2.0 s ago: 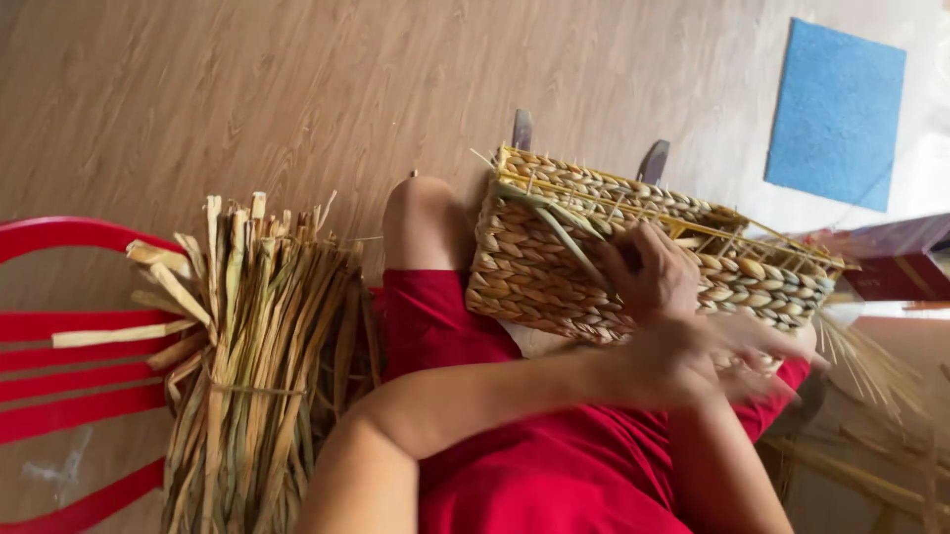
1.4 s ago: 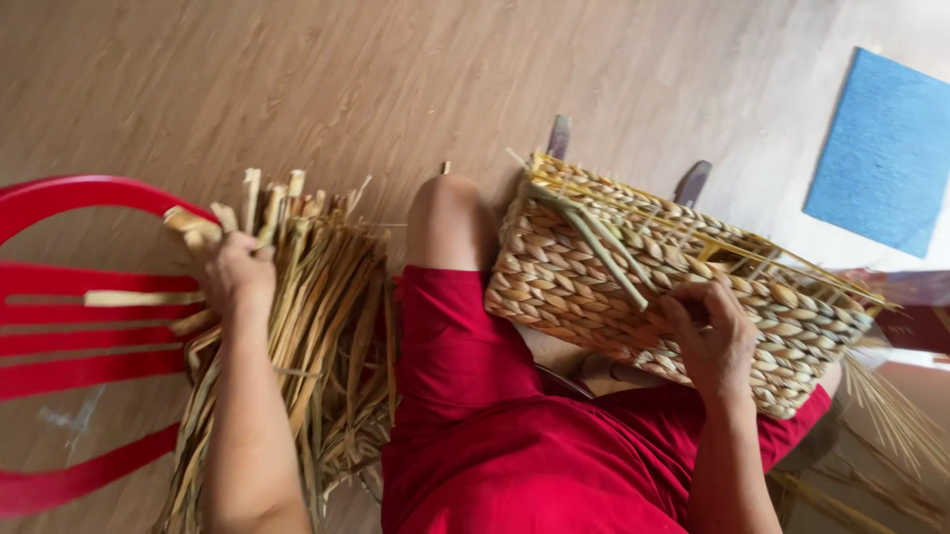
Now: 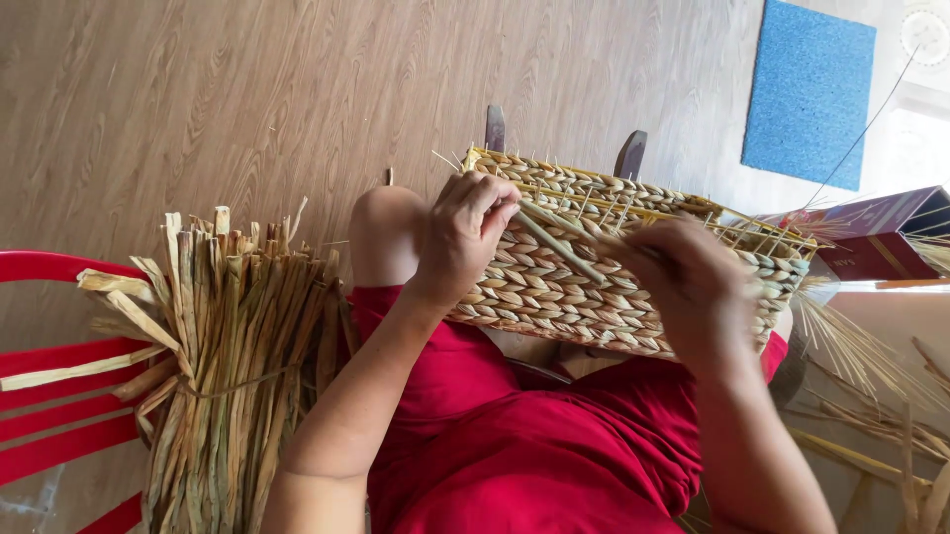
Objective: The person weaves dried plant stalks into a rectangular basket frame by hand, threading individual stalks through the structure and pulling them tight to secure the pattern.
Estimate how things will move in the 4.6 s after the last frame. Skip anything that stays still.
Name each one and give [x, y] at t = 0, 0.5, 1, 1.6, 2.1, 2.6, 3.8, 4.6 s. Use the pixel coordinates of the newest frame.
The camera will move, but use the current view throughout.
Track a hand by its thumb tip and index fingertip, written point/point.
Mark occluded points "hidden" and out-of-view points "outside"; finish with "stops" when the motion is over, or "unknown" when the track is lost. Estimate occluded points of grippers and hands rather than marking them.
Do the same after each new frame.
long greenish-tan dried stalk: [623, 249] [680, 309] [672, 279] [697, 341] [620, 323] [566, 248] [741, 246] [751, 293]
short green dried stalk: [561, 249] [533, 268] [532, 259] [551, 197] [569, 220] [567, 229] [570, 245] [585, 228]
left hand: [514, 204]/[509, 196] [496, 221]/[493, 214] [523, 192]/[520, 179] [531, 193]/[534, 195] [546, 200]/[554, 193] [541, 186]/[538, 179] [556, 203]/[563, 200] [576, 212]/[573, 203]
right hand: [633, 253]/[643, 241] [518, 213]/[525, 192] [552, 279]/[534, 265] [532, 222]/[536, 211] [591, 234]/[609, 236] [576, 275]/[588, 262] [618, 235]/[630, 212] [597, 253]/[601, 237]

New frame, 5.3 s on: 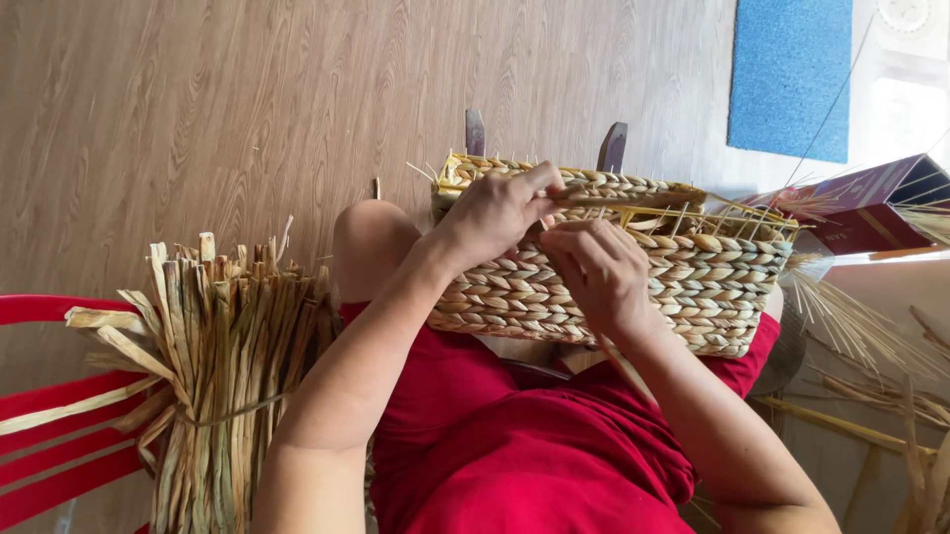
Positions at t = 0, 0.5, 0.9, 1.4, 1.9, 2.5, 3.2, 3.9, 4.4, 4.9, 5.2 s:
long greenish-tan dried stalk: [616, 356] [621, 331] [597, 306] [597, 306] [597, 306] [597, 306] [597, 306] [597, 306] [597, 306] [597, 306] [629, 328]
long tan dried stalk: hidden hidden hidden hidden hidden [157, 319] [161, 308] [226, 379] [557, 263] [680, 320] [806, 377]
left hand: [558, 199]/[554, 194] [574, 210]/[579, 208] [266, 226]/[259, 204] [188, 359]/[157, 372] [162, 347]/[147, 353] [187, 329]/[171, 330] [156, 310]/[172, 303] [339, 265]/[354, 262] [294, 354]/[291, 335] [425, 244]/[427, 231] [555, 210]/[556, 188]
right hand: [550, 239]/[555, 231] [587, 229]/[597, 219] [608, 231]/[600, 218] [612, 239]/[606, 224] [612, 234]/[608, 221] [612, 236]/[609, 222] [610, 238]/[607, 224] [570, 257]/[571, 218] [698, 262]/[693, 258] unknown

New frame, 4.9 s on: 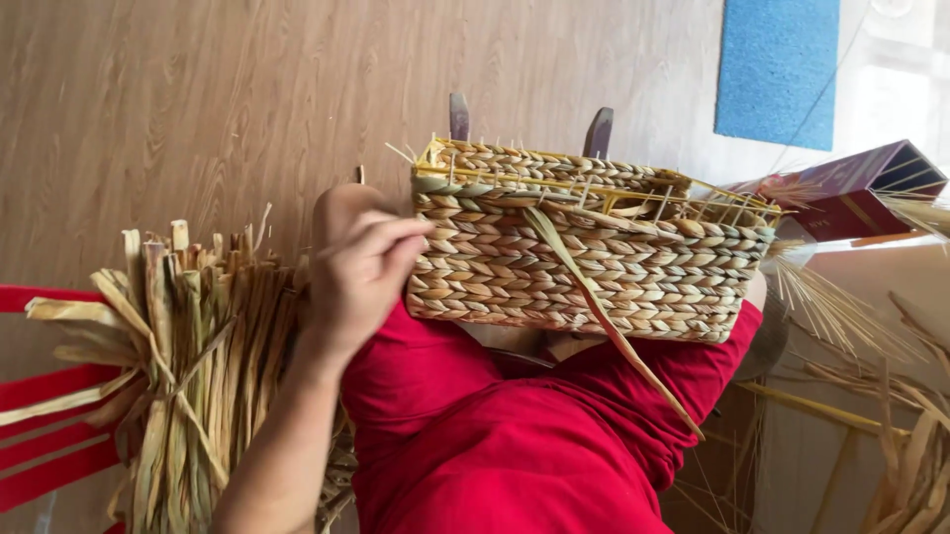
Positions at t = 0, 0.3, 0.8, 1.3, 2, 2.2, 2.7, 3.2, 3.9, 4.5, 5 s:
long greenish-tan dried stalk: [606, 322] [613, 325] [590, 319] [577, 286] [710, 199] [655, 192] [612, 223] [737, 253] [773, 209] [775, 212] [747, 224]
long tan dried stalk: [668, 316] [789, 373] [698, 282] [698, 290] [732, 313] [722, 326] [642, 329] [597, 253] [723, 252] [621, 220] [713, 257]
left hand: [415, 236]/[417, 222] [546, 204]/[547, 181] [531, 220]/[532, 210] [543, 189]/[533, 181] [572, 202]/[559, 202] [556, 200]/[552, 192] [568, 206]/[572, 205] [567, 198]/[577, 174] [578, 205]/[578, 190] [592, 209]/[600, 202] [601, 198]/[595, 190]

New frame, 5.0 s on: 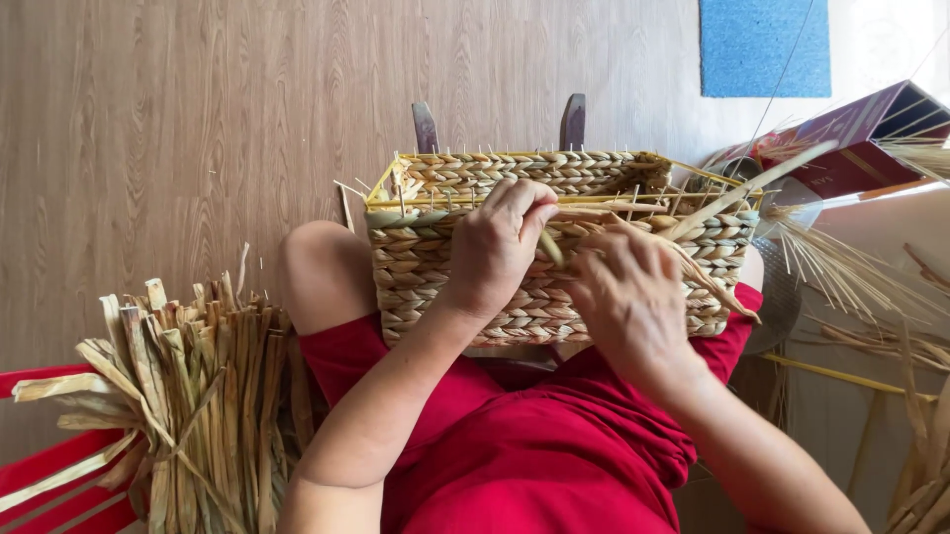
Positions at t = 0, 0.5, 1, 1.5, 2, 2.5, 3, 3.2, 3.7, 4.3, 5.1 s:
rectangular woven basket: [560, 249] [560, 250] [562, 247] [553, 237] [550, 231] [553, 242] [568, 253] [563, 261] [563, 280] stops
long greenish-tan dried stalk: [720, 205] [659, 284] [702, 320] [627, 245] [595, 210] [570, 204] [628, 208] [635, 216] [632, 253] [640, 263] [665, 299]
long tan dried stalk: [675, 255] [659, 259] [661, 265] [654, 264] [643, 254] [650, 251] [674, 283] [680, 307] [654, 353] [656, 346] [646, 333]
left hand: [553, 207]/[544, 201] [553, 205]/[546, 198] [562, 250]/[561, 236] [554, 256]/[554, 243] [545, 261]/[548, 241] [554, 229]/[549, 194] [567, 222]/[574, 202] [609, 246]/[613, 233] [605, 289]/[615, 280] [580, 274]/[575, 269] [542, 269]/[571, 253]
right hand: [560, 288]/[578, 264] [774, 357]/[764, 320] [748, 223]/[744, 213] [607, 176]/[581, 148] [577, 153]/[569, 155] [576, 198]/[551, 193] [668, 200]/[650, 200] [664, 212]/[642, 215] [668, 293]/[645, 273] [634, 271]/[634, 253] [713, 342]/[699, 320]

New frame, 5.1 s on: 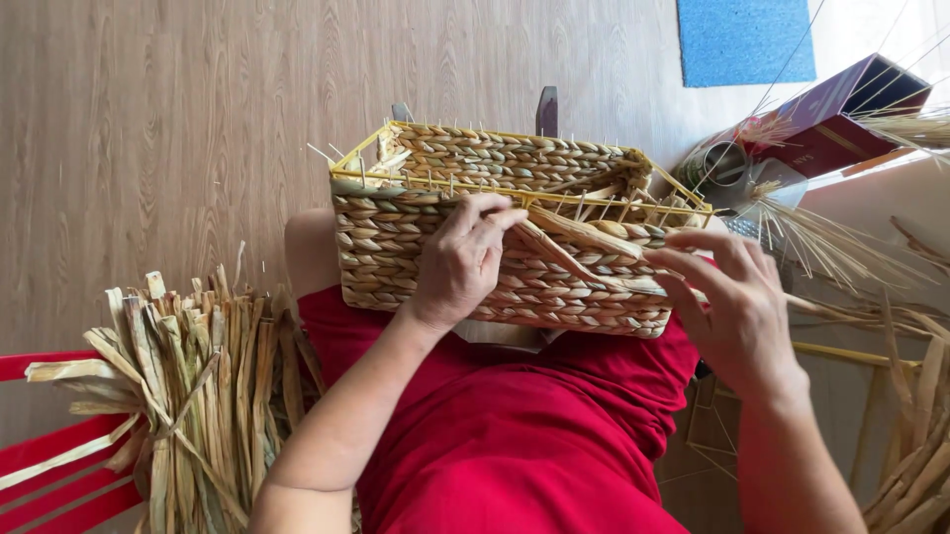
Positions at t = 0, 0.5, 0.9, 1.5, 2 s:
long greenish-tan dried stalk: [609, 242] [655, 246] [665, 240] [659, 257] [599, 221]
long tan dried stalk: [594, 276] [581, 254] [575, 260] [569, 233] [576, 241]
left hand: [493, 224]/[514, 203] [517, 219]/[541, 207] [516, 220]/[546, 212] [544, 204]/[535, 195] [554, 195]/[560, 197]
right hand: [658, 280]/[643, 260] [605, 277]/[607, 276] [573, 279]/[585, 246] [569, 246]/[568, 224] [559, 253]/[563, 228]

